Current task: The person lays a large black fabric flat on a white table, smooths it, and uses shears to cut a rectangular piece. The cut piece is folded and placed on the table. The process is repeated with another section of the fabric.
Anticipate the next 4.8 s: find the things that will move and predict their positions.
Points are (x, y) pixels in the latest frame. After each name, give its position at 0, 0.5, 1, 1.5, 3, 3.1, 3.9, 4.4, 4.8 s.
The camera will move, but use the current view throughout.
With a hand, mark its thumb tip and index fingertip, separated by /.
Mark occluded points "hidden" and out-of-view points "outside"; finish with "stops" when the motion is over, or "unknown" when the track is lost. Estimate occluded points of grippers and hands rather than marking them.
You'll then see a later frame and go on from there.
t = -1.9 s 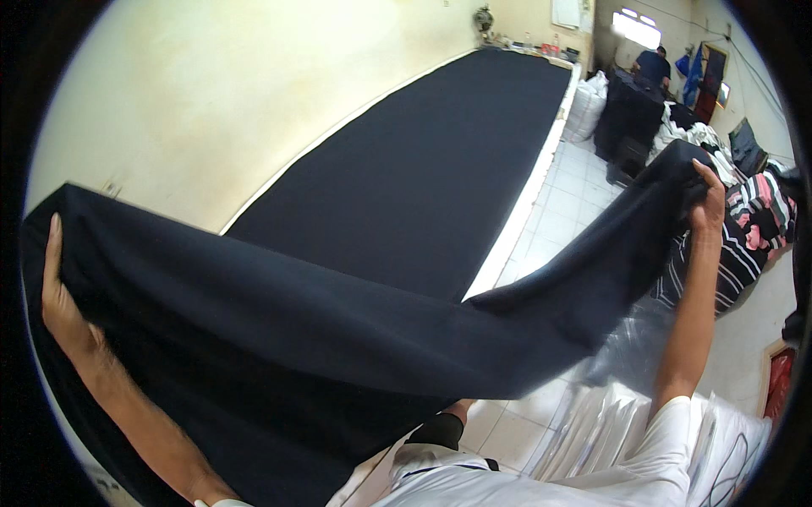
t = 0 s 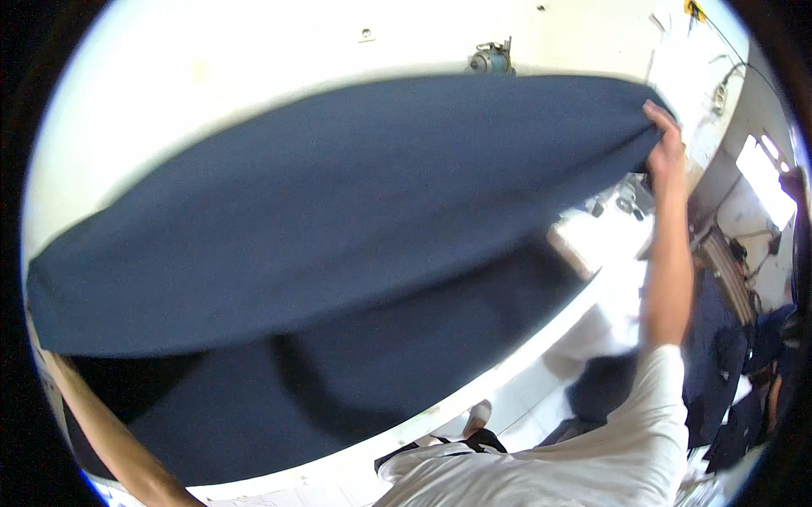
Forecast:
large black fabric: (343, 209) (382, 273) (398, 274) (426, 253) (379, 247) (404, 228) (421, 246) (363, 115) (399, 105)
beige block weight: (571, 250) (571, 250) (571, 250) (573, 230) (593, 235) stops
dark blue block weight: hidden hidden (467, 137) (467, 137) (498, 149) stops
right hand: (649, 107)/(645, 97) (560, 251)/(557, 246) (566, 249)/(566, 250) (566, 262)/(573, 229) (504, 163)/(503, 157) (523, 193)/(517, 191) (587, 217)/(582, 217) (533, 37)/(523, 32) (593, 47)/(585, 43)

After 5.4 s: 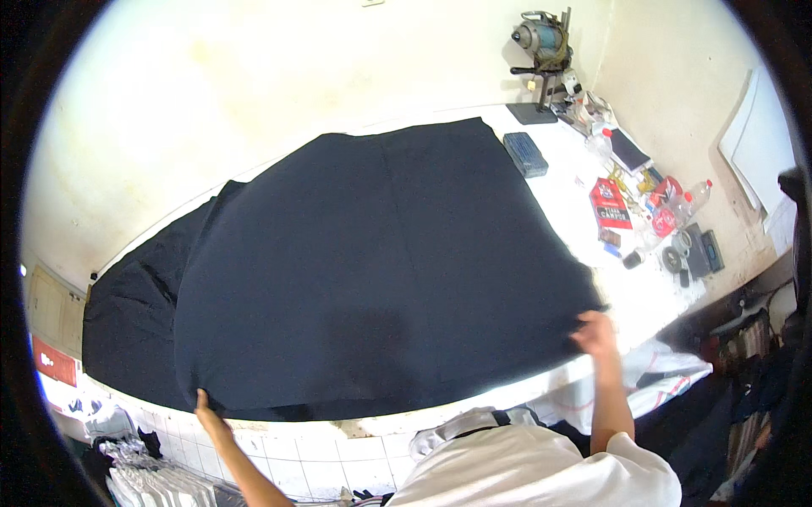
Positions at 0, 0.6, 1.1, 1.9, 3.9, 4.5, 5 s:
large black fabric: (362, 273) (367, 277) (372, 289) (368, 291) (372, 265) (372, 265) (379, 259)
beige block weight: (598, 300) (598, 300) (598, 300) (598, 300) (592, 297) (555, 296) (555, 296)
left hand: (198, 387)/(204, 382) (233, 395)/(241, 402) (226, 397)/(229, 408) (237, 397)/(236, 406) (403, 283)/(385, 266) (407, 217)/(391, 205) (369, 156)/(364, 150)
right hand: (582, 314)/(579, 310) (578, 324)/(576, 322) (590, 325)/(585, 325) (592, 330)/(597, 332) (590, 323)/(605, 284) (517, 165)/(514, 159) (479, 126)/(473, 122)

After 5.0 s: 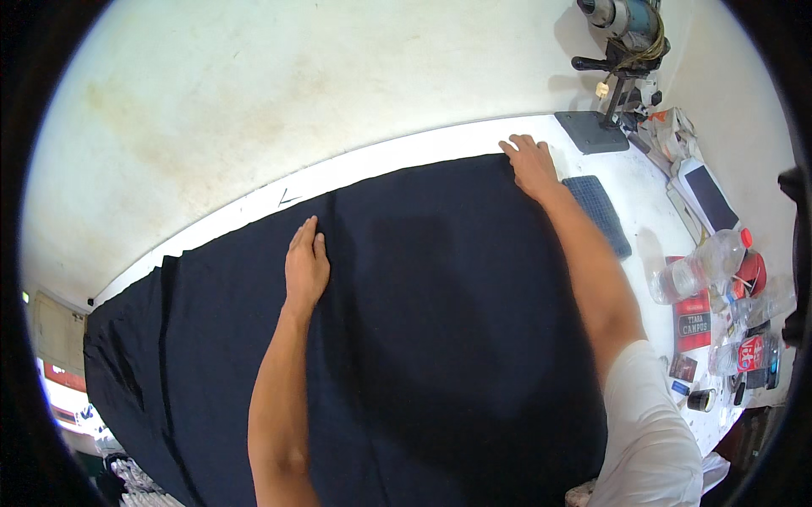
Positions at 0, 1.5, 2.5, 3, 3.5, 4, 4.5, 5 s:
large black fabric: (368, 336) (116, 391) stops
left hand: (321, 236)/(314, 220) (506, 303)/(509, 270) (349, 501)/(327, 478) outside unknown
right hand: (518, 160)/(508, 151) (535, 180)/(549, 164) (542, 279)/(552, 247) (348, 506)/(349, 497) outside/(180, 506) (134, 475)/(134, 472) (132, 462)/(132, 460) (113, 437)/(115, 437)

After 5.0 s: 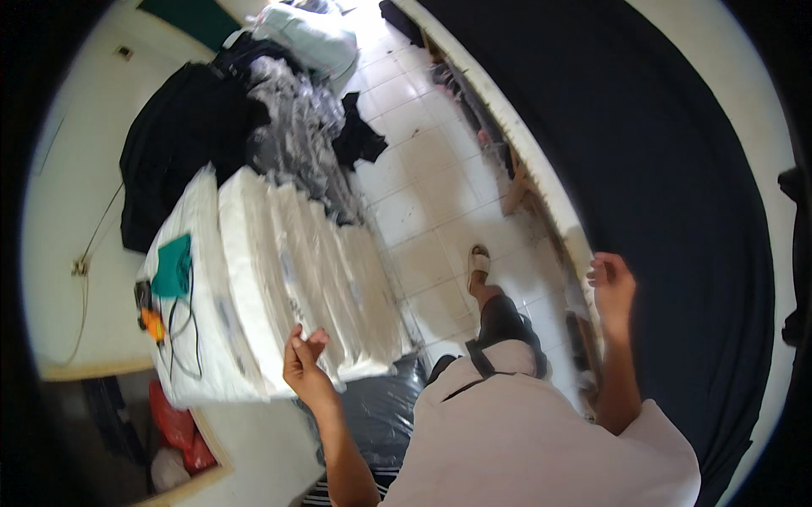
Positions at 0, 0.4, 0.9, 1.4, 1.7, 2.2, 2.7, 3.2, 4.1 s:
large black fabric: (647, 177) (647, 177) (647, 177) (647, 177) (647, 177) (647, 177) (670, 158) (624, 218) (688, 202)
left hand: (298, 334)/(305, 321) (482, 112)/(489, 116) (537, 43)/(544, 49) (549, 35)/(557, 42) (546, 48)/(552, 55) (530, 46)/(536, 52) (642, 10)/(647, 16) (643, 60)/(632, 54) unknown
right hand: (599, 263)/(595, 262) (621, 182)/(618, 176) (619, 212)/(617, 212) (521, 286)/(521, 283) (528, 290)/(529, 285) (638, 192)/(636, 193) (748, 148)/(733, 153) (554, 199)/(568, 217) (729, 178)/(737, 246)

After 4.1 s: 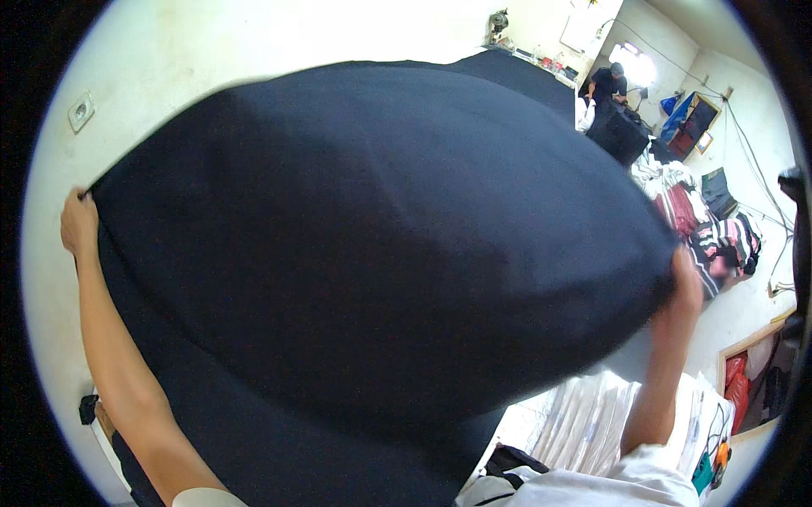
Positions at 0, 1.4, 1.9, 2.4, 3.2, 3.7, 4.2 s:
large black fabric: (393, 234) (338, 269) (382, 241) (440, 245) (469, 264) (444, 309) (478, 231)
left hand: (84, 196)/(80, 195) (133, 281)/(131, 288) (189, 274)/(174, 260) (329, 397)/(308, 381) (457, 470)/(453, 455) (451, 481)/(447, 469) (492, 394)/(473, 382)
right hand: (677, 256)/(676, 242) (476, 457)/(469, 454) (491, 435)/(483, 431) (486, 398)/(483, 404) (528, 272)/(525, 279) (541, 235)/(540, 241) (541, 230)/(536, 237)

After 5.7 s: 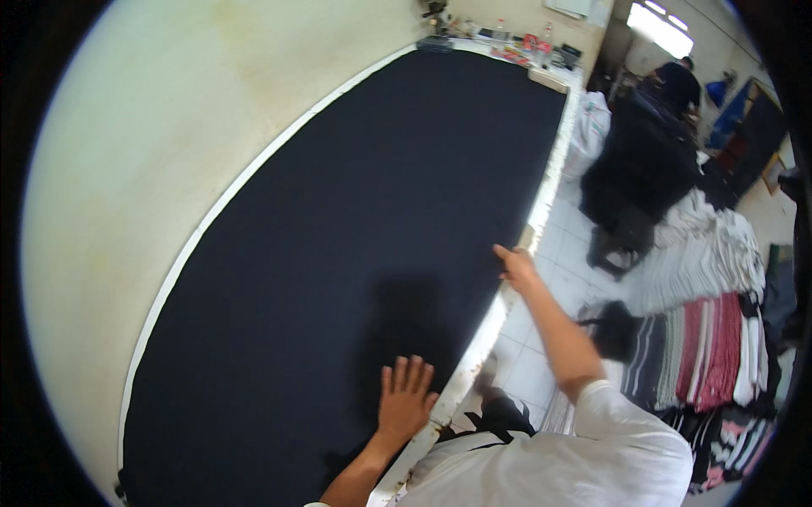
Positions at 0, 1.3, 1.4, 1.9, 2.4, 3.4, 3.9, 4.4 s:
large black fabric: (343, 253) (316, 390) stops
left hand: (434, 397)/(426, 370) (418, 320)/(389, 323) (419, 318)/(390, 319) (378, 372)/(355, 366) (340, 465)/(323, 473) outside outside unknown
right hand: (496, 251)/(498, 260) (259, 179)/(253, 172) (253, 188)/(250, 182) (207, 249)/(203, 240) (176, 307)/(175, 294) outside outside unknown

